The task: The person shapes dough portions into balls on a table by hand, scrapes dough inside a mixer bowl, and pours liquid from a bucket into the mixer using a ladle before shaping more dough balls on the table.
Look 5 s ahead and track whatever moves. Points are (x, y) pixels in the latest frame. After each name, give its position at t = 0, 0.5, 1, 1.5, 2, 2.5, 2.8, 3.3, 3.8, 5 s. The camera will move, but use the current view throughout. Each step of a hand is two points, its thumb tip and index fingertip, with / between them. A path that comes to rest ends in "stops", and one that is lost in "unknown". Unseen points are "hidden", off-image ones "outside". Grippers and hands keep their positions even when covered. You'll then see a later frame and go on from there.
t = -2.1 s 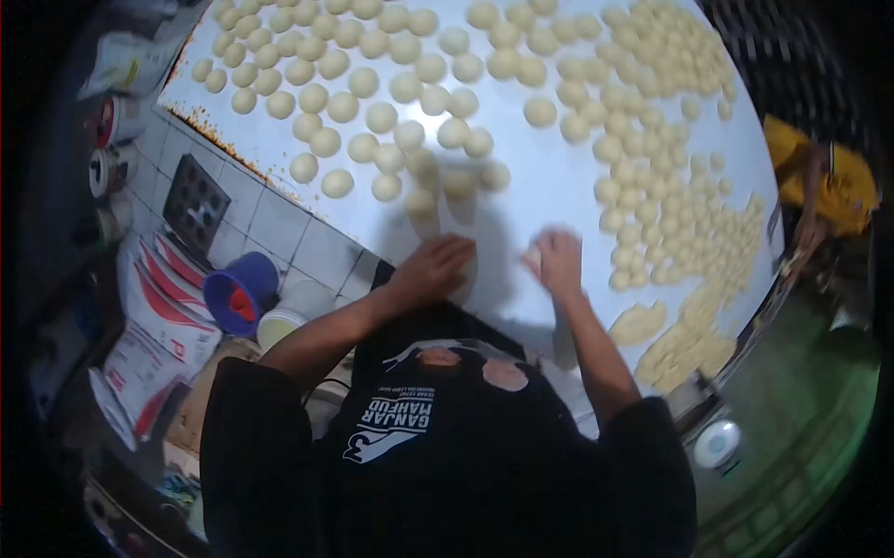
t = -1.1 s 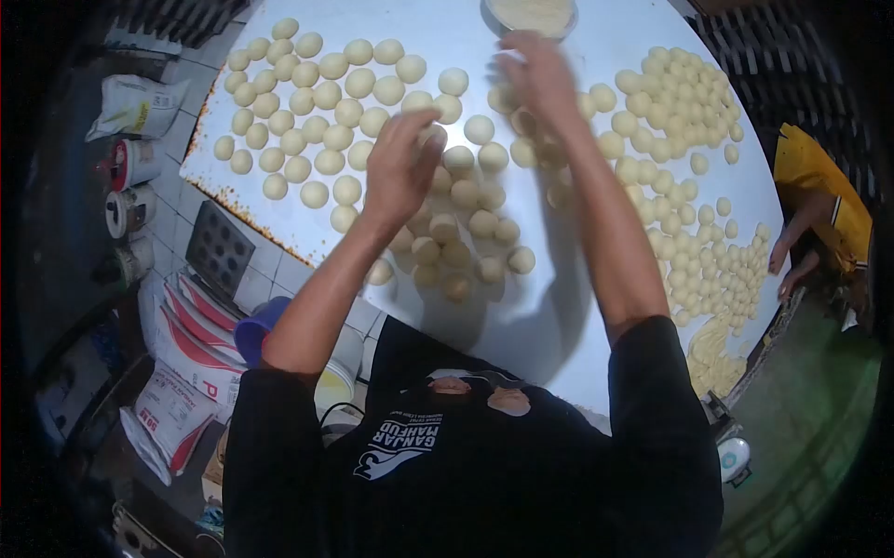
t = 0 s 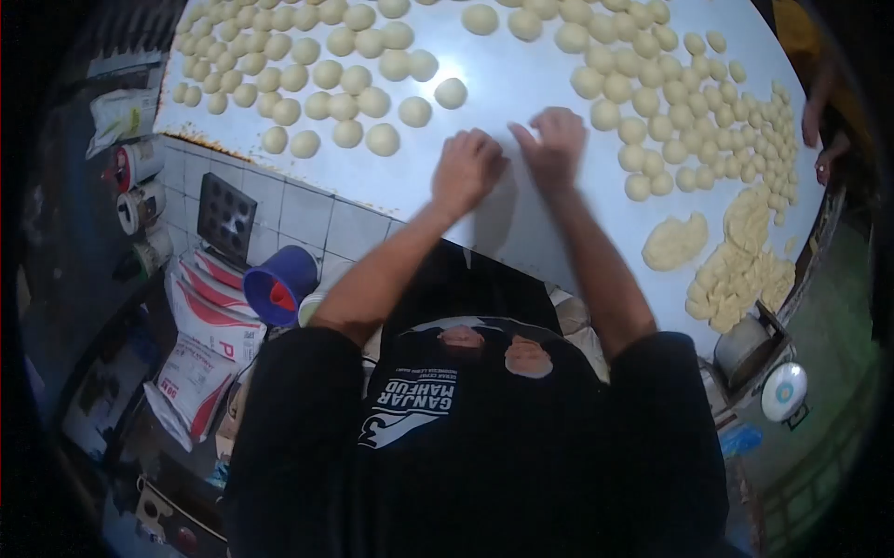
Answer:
round dough ball: (479, 156) (446, 186) (489, 187) (446, 180) (429, 173) (442, 177) (440, 180) (413, 135) outside hidden
round dough ball: (553, 139) (561, 180) (547, 173) (546, 131) (524, 158) (541, 172) (545, 171) outside outside hidden
round dough ball: hidden hidden hidden hidden hidden hidden hidden hidden outside (464, 164)
round dough ball: hidden hidden hidden hidden hidden hidden hidden hidden (569, 48) (575, 193)
left hand: (503, 161)/(492, 156) (472, 200)/(469, 186) (510, 197)/(508, 185) (466, 192)/(469, 178) (457, 194)/(453, 155) (475, 185)/(467, 150) (472, 187)/(464, 152) (448, 157)/(447, 122) outside (489, 177)/(483, 163)
right hand: (514, 128)/(533, 130) (529, 169)/(544, 162) (518, 170)/(531, 165) (542, 136)/(551, 111) (510, 171)/(519, 152) (509, 174)/(523, 168) (524, 177)/(532, 159) outside (543, 27)/(557, 19) (546, 197)/(557, 189)

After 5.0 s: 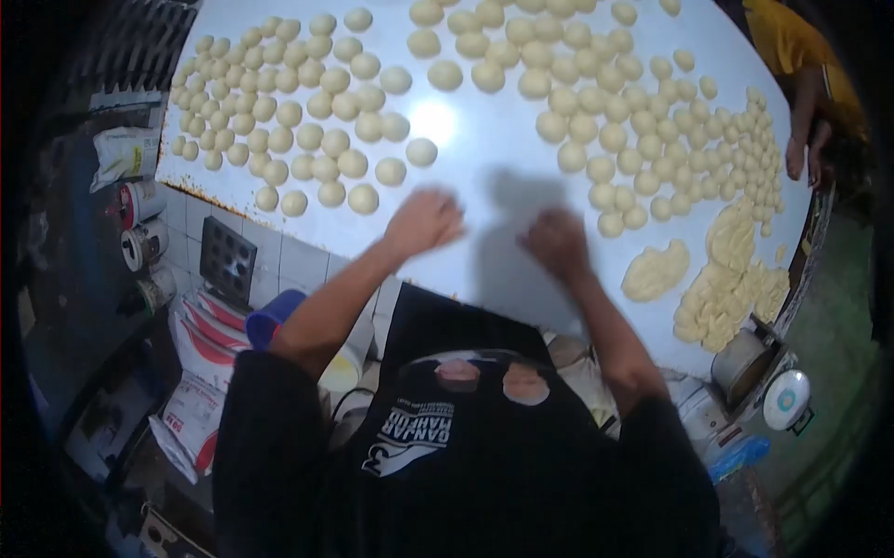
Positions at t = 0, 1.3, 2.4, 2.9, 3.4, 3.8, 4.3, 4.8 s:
round dough ball: (439, 218) (447, 205) (422, 228) (414, 218) (370, 30) hidden hidden hidden
round dough ball: (548, 236) (560, 213) (527, 178) outside outside hidden hidden hidden
round dough ball: (444, 75) (444, 75) (444, 75) (444, 75) (434, 53) (473, 241) (431, 227) (480, 243)
round dough ball: hidden hidden hidden hidden (488, 124) (523, 245) (549, 241) (531, 230)
left hand: (463, 229)/(456, 216) (466, 223)/(464, 204) (452, 241)/(446, 202) (435, 237)/(438, 206) (426, 57)/(424, 52) (495, 250)/(487, 241) (457, 241)/(450, 231) (500, 253)/(499, 244)
right hand: (517, 244)/(528, 235) (547, 218)/(557, 194) (497, 193)/(509, 188) outside (471, 132)/(479, 111) (499, 242)/(511, 230) (523, 243)/(537, 237) (506, 224)/(521, 223)

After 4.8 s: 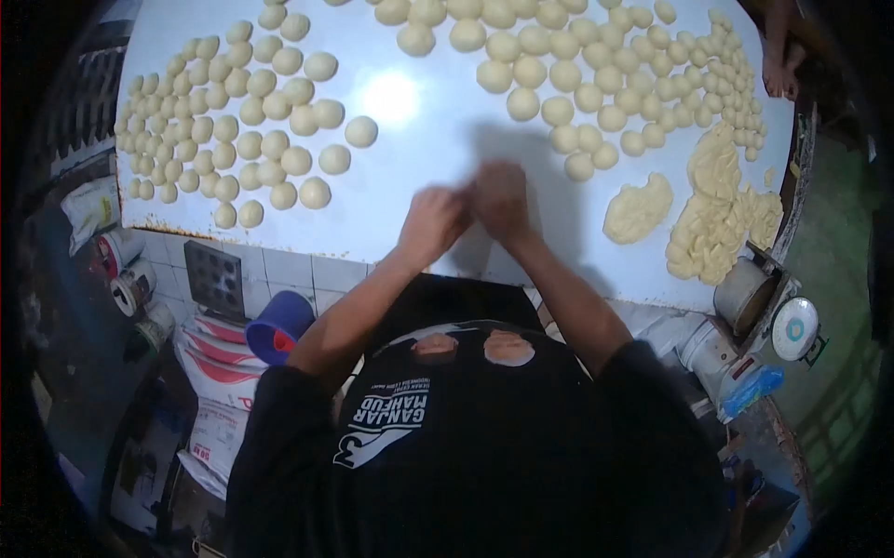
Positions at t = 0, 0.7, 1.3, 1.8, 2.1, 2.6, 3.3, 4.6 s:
round dough ball: (446, 211) (436, 204) (428, 192) (283, 49) (320, 29) (320, 29) hidden hidden
round dough ball: (494, 188) (510, 200) outside hidden hidden hidden hidden hidden
round dough ball: hidden hidden (399, 111) (493, 200) (481, 211) (487, 193) (506, 197) (489, 181)
round dough ball: hidden hidden hidden hidden (390, 202) (434, 213) (421, 210) (426, 197)
left hand: (465, 218)/(461, 210) (436, 199)/(433, 189) (405, 196)/(396, 168) (279, 34)/(278, 20) (396, 188)/(391, 184) (450, 208)/(444, 200) (441, 218)/(436, 206) (446, 209)/(439, 192)
right hand: (466, 187)/(482, 183) (494, 198)/(501, 182) (391, 123)/(400, 104) (480, 198)/(492, 188) (456, 206)/(472, 195) (466, 182)/(479, 175) (491, 205)/(494, 188) (477, 230)/(489, 224)

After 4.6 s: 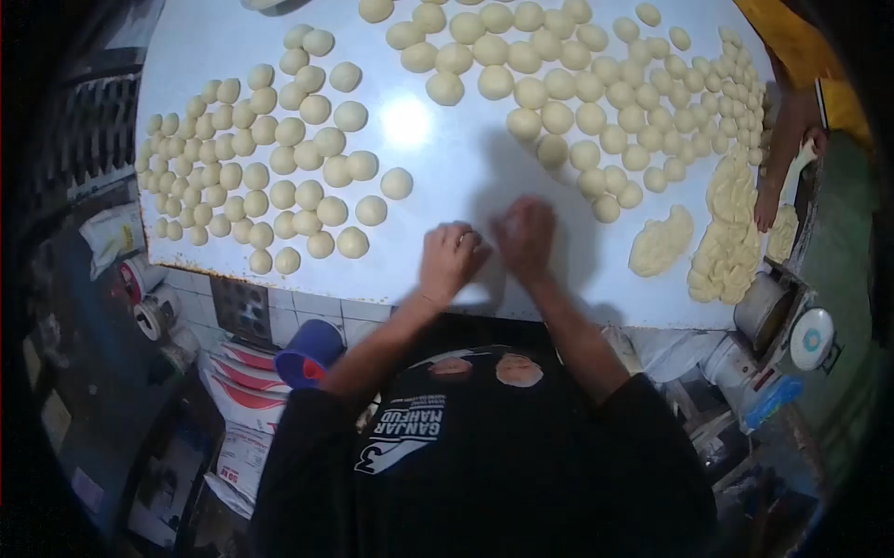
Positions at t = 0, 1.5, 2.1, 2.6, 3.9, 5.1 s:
round dough ball: (521, 226) (559, 230) (354, 1) hidden hidden hidden
round dough ball: (462, 246) (442, 246) (368, 109) hidden hidden hidden
round dough ball: hidden hidden hidden outside (452, 275) (454, 244)
round dough ball: hidden hidden hidden outside (535, 270) (413, 96)
left hand: (482, 256)/(475, 241) (465, 252)/(461, 246) (387, 115)/(382, 98) (366, 3)/outside (472, 280)/(469, 274) (463, 247)/(463, 230)
right hand: (511, 274)/(522, 268) (525, 229)/(539, 226) (341, 23)/outside outside (523, 263)/(534, 255) (404, 112)/(424, 69)

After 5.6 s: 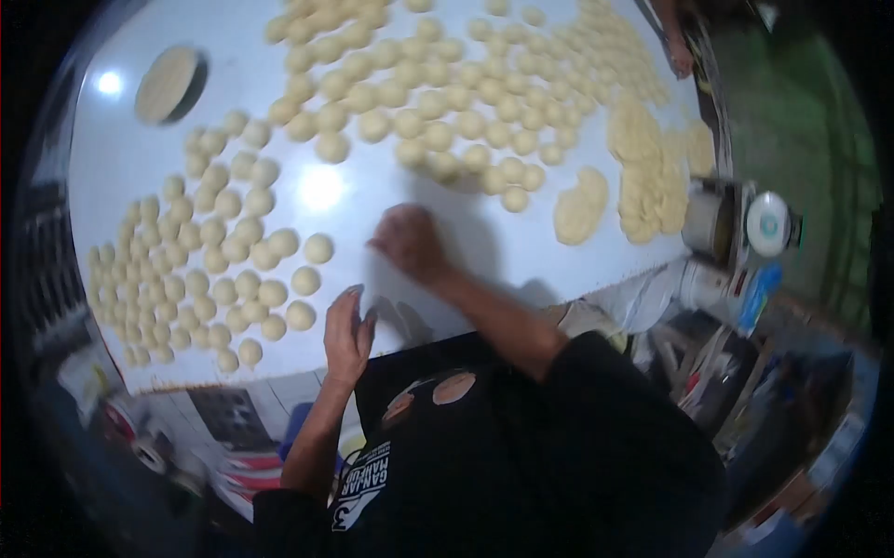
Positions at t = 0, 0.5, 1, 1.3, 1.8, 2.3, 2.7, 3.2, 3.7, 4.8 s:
small dough portion: hidden (610, 211) (482, 247) (490, 249) (488, 268) (455, 238) hidden hidden hidden hidden
round dough ball: hidden hidden hidden hidden hidden hidden (324, 147) (391, 281) (412, 317) (382, 261)
round dough ball: hidden hidden hidden hidden hidden hidden (334, 120) (474, 267) (489, 294) (477, 228)
left hand: (369, 318)/(356, 293) (585, 250)/(593, 222) (448, 301)/(432, 274) (413, 314)/(397, 292) (422, 293)/(403, 271) (419, 296)/(396, 272) (332, 166)/(326, 146) (412, 274)/(395, 267) (431, 321)/(424, 319) (410, 258)/(402, 253)
right hand: (377, 256)/(383, 243) (607, 218)/(613, 213) (471, 267)/(475, 255) (467, 260)/(474, 249) (468, 280)/(478, 273) (450, 249)/(446, 217) (326, 118)/(318, 110) (471, 263)/(473, 254) (470, 302)/(473, 290) (456, 257)/(468, 249)

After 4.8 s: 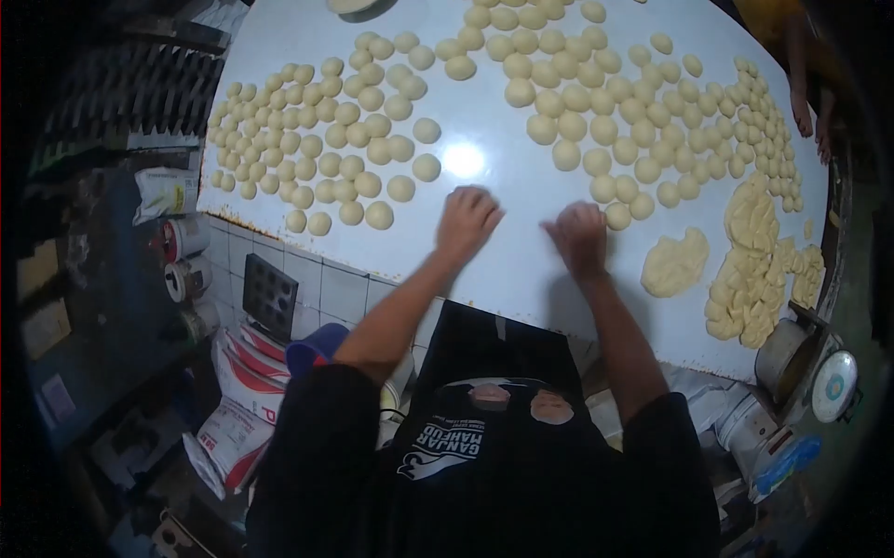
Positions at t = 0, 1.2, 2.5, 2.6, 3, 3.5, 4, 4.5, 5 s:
round dough ball: (476, 211) (453, 232) (443, 102) stops
round dough ball: (574, 229) (510, 188) (467, 117) stops
round dough ball: (461, 67) (461, 67) (436, 113) (463, 237) (456, 243) (494, 254) (463, 222) (484, 245) (457, 214)
round dough ball: (450, 49) (450, 49) (542, 244) (560, 283) (582, 275) (543, 253) (568, 244) (558, 270) (562, 237)
left hand: (500, 215)/(495, 206) (456, 241)/(452, 208) (436, 96)/(432, 93) (461, 240)/(453, 229) (475, 250)/(469, 244) (515, 257)/(507, 251) (485, 228)/(479, 221) (507, 251)/(500, 244) (474, 230)/(471, 217)
right hand: (541, 241)/(555, 238) (478, 187)/(491, 183) (532, 244)/(542, 230) (543, 295)/(558, 276) (557, 277)/(574, 264) (521, 249)/(535, 244) (543, 250)/(555, 242) (540, 262)/(555, 262) (552, 250)/(557, 209)

